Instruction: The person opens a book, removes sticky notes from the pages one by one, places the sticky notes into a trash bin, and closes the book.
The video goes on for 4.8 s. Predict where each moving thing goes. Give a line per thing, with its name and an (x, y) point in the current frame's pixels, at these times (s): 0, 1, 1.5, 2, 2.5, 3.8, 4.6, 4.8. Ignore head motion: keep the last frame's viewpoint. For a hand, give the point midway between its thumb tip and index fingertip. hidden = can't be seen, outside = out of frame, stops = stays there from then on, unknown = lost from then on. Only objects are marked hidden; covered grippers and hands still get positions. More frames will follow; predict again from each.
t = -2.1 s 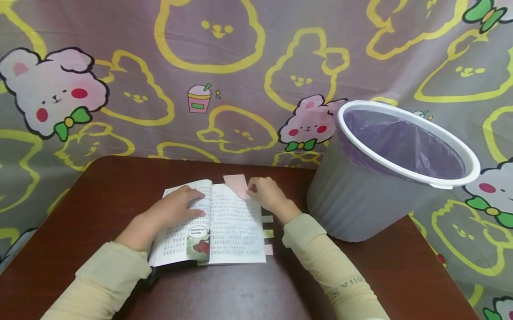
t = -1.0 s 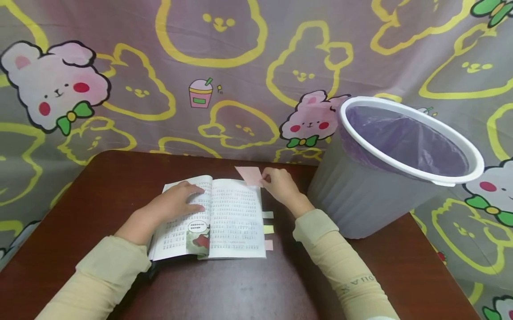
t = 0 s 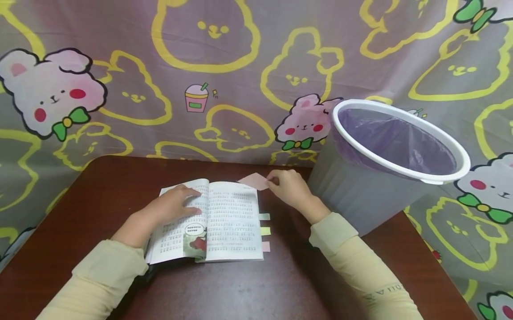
pink square sticky note: (254, 181) (285, 168) (341, 131) (397, 116) (382, 140) hidden hidden hidden
pale green sticky strip: (264, 217) (264, 217) (264, 217) (264, 217) (264, 217) (264, 217) (260, 213) (257, 205)
left hand: (200, 204) (200, 204) (200, 204) (200, 204) (200, 204) (196, 204) (189, 206) (190, 206)
right hand: (266, 183) (304, 175) (361, 139) (413, 120) (399, 147) (279, 193) (258, 208) (255, 201)

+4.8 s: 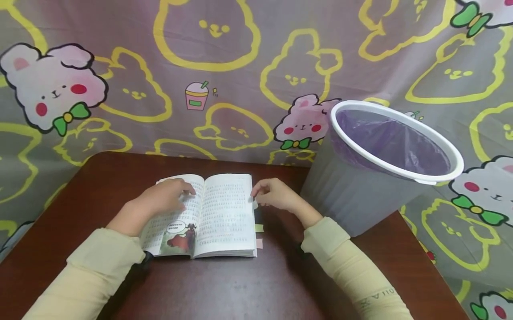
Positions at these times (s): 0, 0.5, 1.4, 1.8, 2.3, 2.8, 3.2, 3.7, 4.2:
pale green sticky strip: (255, 204) (246, 187) (238, 185) (239, 186) (245, 199) (246, 211) stops
left hand: (189, 203) (190, 197) (231, 194) (235, 197) (220, 185) (186, 189) (182, 189) (162, 197) (178, 191)
right hand: (253, 199) (245, 184) (239, 180) (240, 181) (249, 193) (251, 204) (239, 197) (225, 196) (227, 192)

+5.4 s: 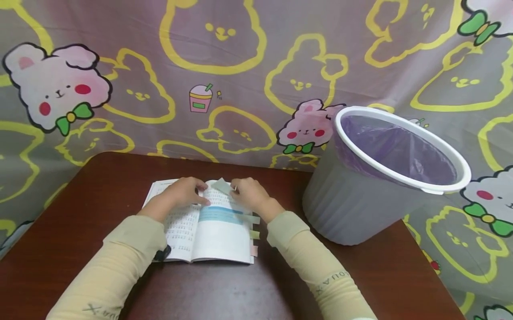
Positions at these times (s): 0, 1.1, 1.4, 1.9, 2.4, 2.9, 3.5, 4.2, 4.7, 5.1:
pale green square sticky note: (222, 187) (228, 183) (230, 181) (236, 178) (240, 175) (246, 174) (242, 177) (246, 171) (279, 154) (341, 134)
right hand: (230, 191) (238, 188) (241, 187) (245, 183) (249, 181) (255, 179) (253, 180) (262, 181) (300, 168) (357, 149)

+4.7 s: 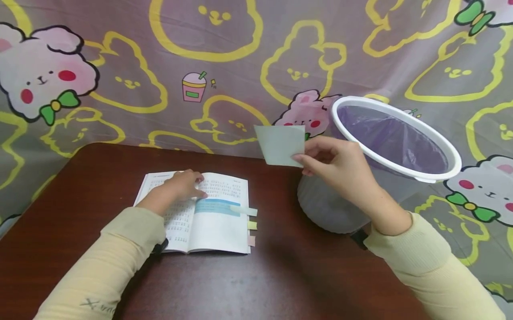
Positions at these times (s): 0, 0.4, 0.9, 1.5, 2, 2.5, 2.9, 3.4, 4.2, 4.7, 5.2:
pale green square sticky note: (281, 145) (342, 124) (401, 122) (381, 139) (384, 150) hidden hidden hidden hidden hidden hidden
left hand: (204, 187) (203, 186) (204, 187) (207, 190) (218, 204) (216, 207) stops
right hand: (298, 160) (355, 140) (414, 137) (399, 147) (395, 148) (394, 139) (361, 127) (284, 155) (253, 201) (250, 210) (253, 210)

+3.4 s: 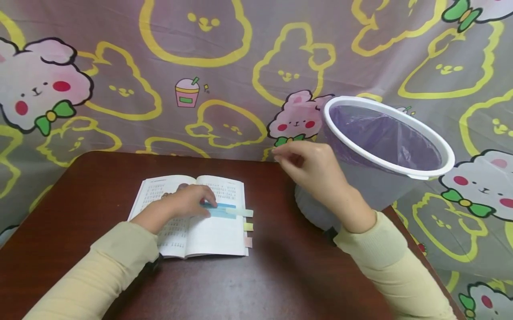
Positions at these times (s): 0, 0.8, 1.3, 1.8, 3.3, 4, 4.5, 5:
pale green sticky strip: (240, 212) (240, 212) (240, 212) (241, 212) (244, 215) (247, 209) (261, 194) (306, 162)
right hand: (276, 156) (249, 203) (246, 213) (250, 212) (253, 215) (256, 210) (276, 195) (327, 166)

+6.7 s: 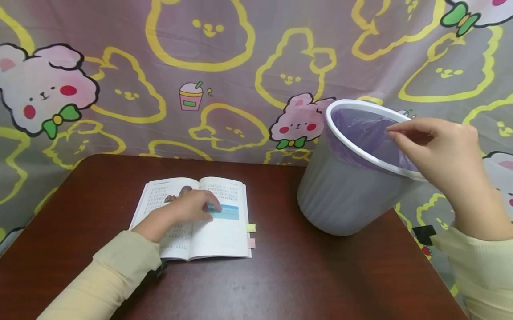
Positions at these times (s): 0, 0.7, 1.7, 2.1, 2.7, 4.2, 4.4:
yellow sticky strip: (251, 228) (251, 228) (246, 218) (238, 217) (235, 217) (238, 226) (239, 226)
left hand: (215, 216) (213, 215) (211, 208) (218, 186) (182, 178) (202, 202) (201, 202)
right hand: (391, 133) (254, 212) (251, 220) (249, 217) (247, 218) (248, 228) (249, 228)

